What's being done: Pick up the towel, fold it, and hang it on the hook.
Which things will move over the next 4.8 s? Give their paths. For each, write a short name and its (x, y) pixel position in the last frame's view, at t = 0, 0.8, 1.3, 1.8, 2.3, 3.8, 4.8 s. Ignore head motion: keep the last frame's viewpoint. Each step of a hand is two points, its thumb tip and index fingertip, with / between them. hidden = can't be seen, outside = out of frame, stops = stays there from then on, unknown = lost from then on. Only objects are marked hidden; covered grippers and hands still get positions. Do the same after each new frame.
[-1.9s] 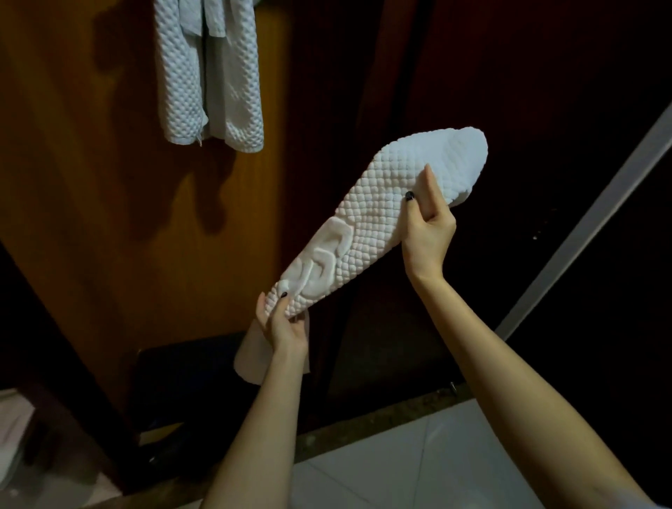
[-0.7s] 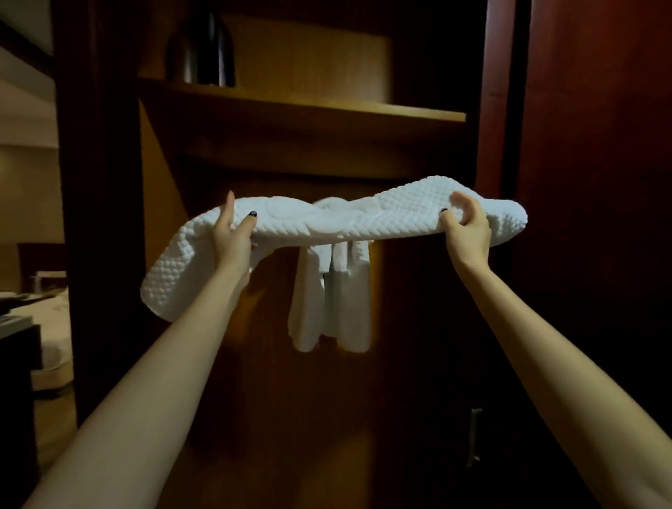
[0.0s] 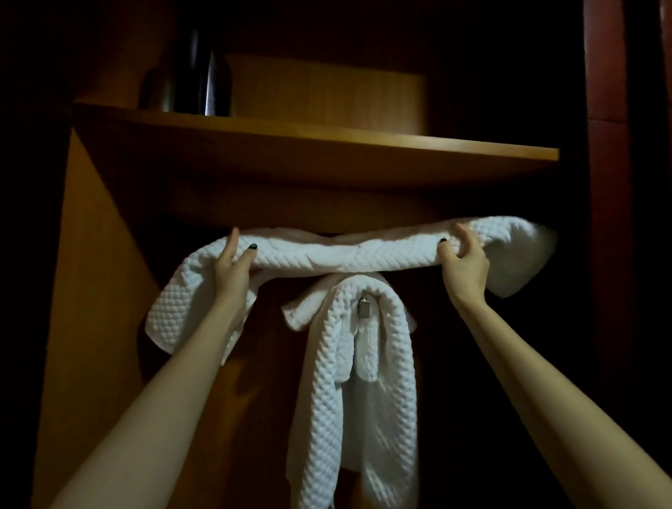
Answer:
white quilted towel: (341, 253) (333, 260) (346, 261) (342, 258) (344, 244) (292, 355) (293, 358)
left hand: (251, 247)/(234, 227) (265, 273)/(259, 254) (275, 300)/(284, 297) (301, 295)/(310, 287) (291, 270)/(297, 250) (279, 362)/(275, 333) (276, 390)/(293, 372)
right hand: (445, 243)/(452, 224) (427, 276)/(424, 279) (414, 303)/(401, 294) (387, 278)/(368, 266) (403, 264)/(379, 242) (412, 342)/(419, 307) (404, 407)/(401, 388)

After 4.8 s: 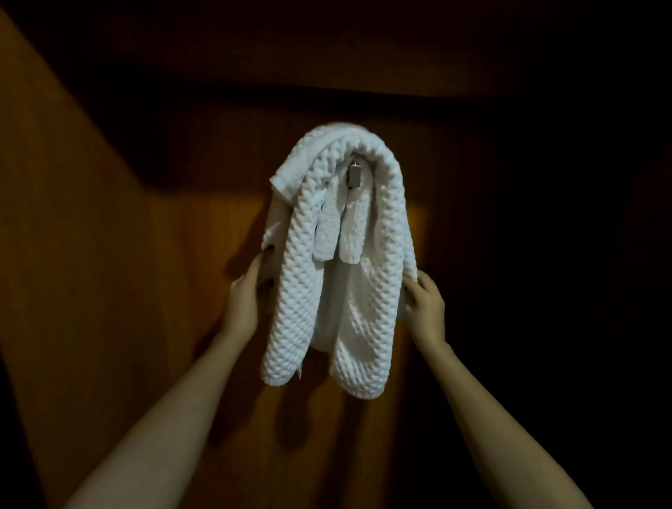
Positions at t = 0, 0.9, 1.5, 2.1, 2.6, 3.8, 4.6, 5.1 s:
white quilted towel: (273, 236) (468, 312) stops
left hand: (261, 272)/(278, 254) outside/(337, 473) outside unknown
right hand: (398, 294)/(396, 277) outside unknown

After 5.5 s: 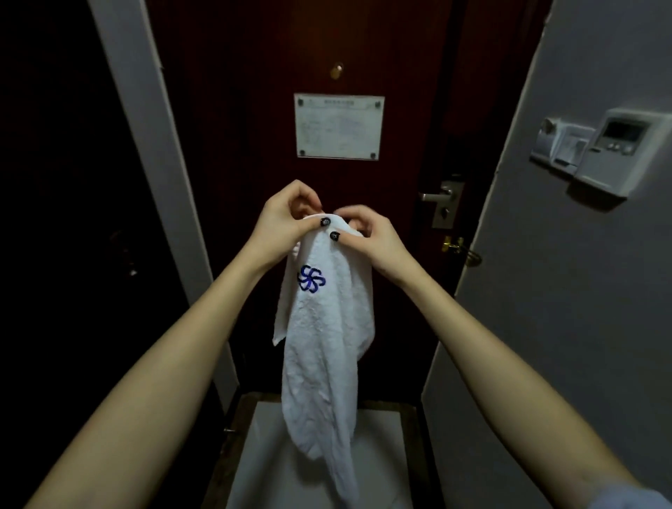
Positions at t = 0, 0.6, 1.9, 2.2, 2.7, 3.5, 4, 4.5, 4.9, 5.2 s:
white towel with blue flower logo: (323, 336) outside hidden hidden hidden hidden hidden hidden hidden hidden
left hand: (323, 222)/(316, 209) outside unknown
right hand: (335, 237)/(335, 222) (66, 417)/(26, 382) outside unknown

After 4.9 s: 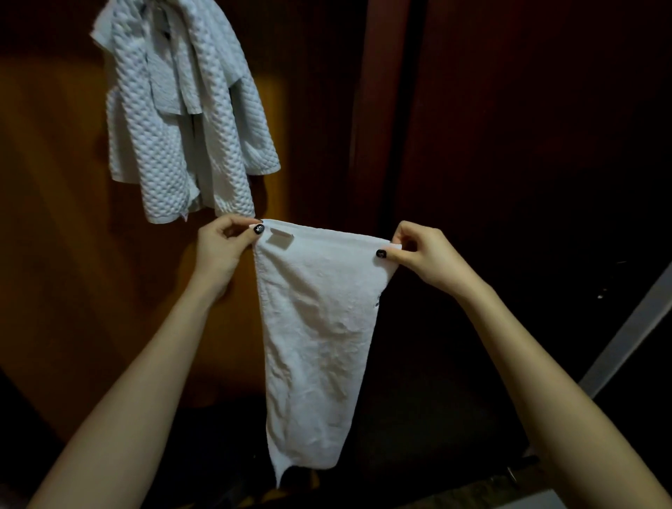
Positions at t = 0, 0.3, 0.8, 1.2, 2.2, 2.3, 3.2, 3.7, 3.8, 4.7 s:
white towel with blue flower logo: (318, 341) (326, 345) (344, 360) (349, 356) (318, 324) (318, 325) (340, 348) (335, 363) (331, 364) (319, 356)
left hand: (259, 227)/(259, 222) (271, 224)/(269, 220) (291, 258)/(305, 243) (297, 257)/(319, 255) (301, 213)/(300, 201) (300, 209)/(299, 197) (315, 244)/(322, 232) (334, 264)/(336, 251) (334, 268)/(336, 255) (304, 248)/(303, 244)
right hand: (378, 249)/(395, 253) (394, 231)/(412, 238) (411, 256)/(394, 253) (423, 258)/(406, 258) (389, 256)/(391, 234) (384, 250)/(393, 226) (382, 261)/(372, 234) (356, 270)/(346, 242) (354, 269)/(347, 243) (338, 254)/(352, 257)

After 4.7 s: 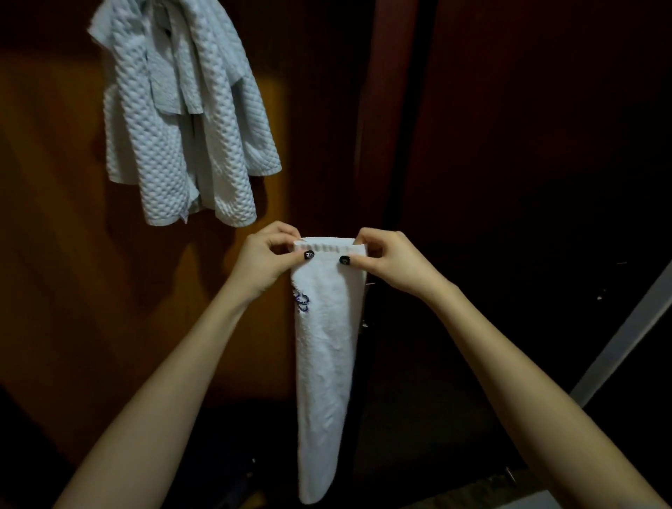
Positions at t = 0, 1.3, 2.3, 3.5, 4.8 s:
white towel with blue flower logo: (327, 362) (343, 323) (363, 296) (431, 276) (407, 305)
left hand: (309, 252)/(309, 247) (342, 214)/(355, 189) (343, 292)/(328, 274) (425, 302)/(412, 273) (382, 356)/(391, 333)
right hand: (344, 258)/(359, 260) (368, 254)/(376, 207) (386, 184)/(373, 155) (484, 126)/(486, 91) (472, 163)/(476, 136)

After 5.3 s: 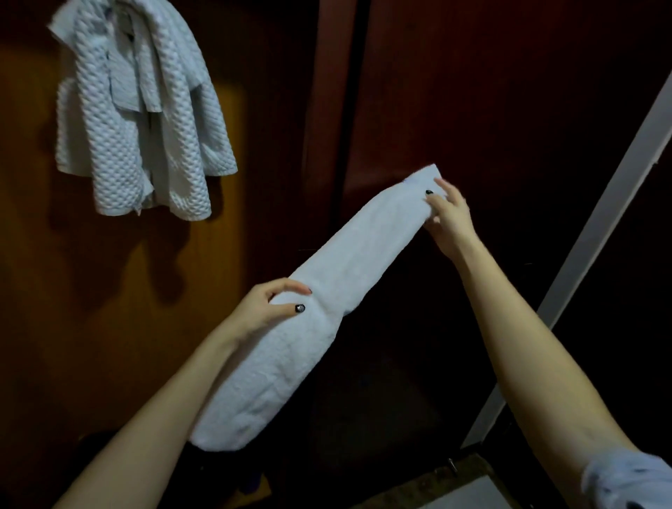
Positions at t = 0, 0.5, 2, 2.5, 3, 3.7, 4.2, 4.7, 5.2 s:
white towel with blue flower logo: (320, 299) (282, 256) (155, 253) (84, 160) outside outside outside outside outside
left hand: (305, 307)/(310, 292) (270, 261)/(274, 242) (94, 286)/(100, 271) (0, 175)/(33, 150) outside outside (52, 31)/outside (84, 62)/outside (86, 102)/(39, 57)
right hand: (427, 196)/(431, 182) (339, 253)/(330, 232) (178, 246)/(132, 220) (131, 172)/(134, 166) outside outside (200, 51)/(184, 32) (180, 56)/outside (206, 96)/(198, 67)

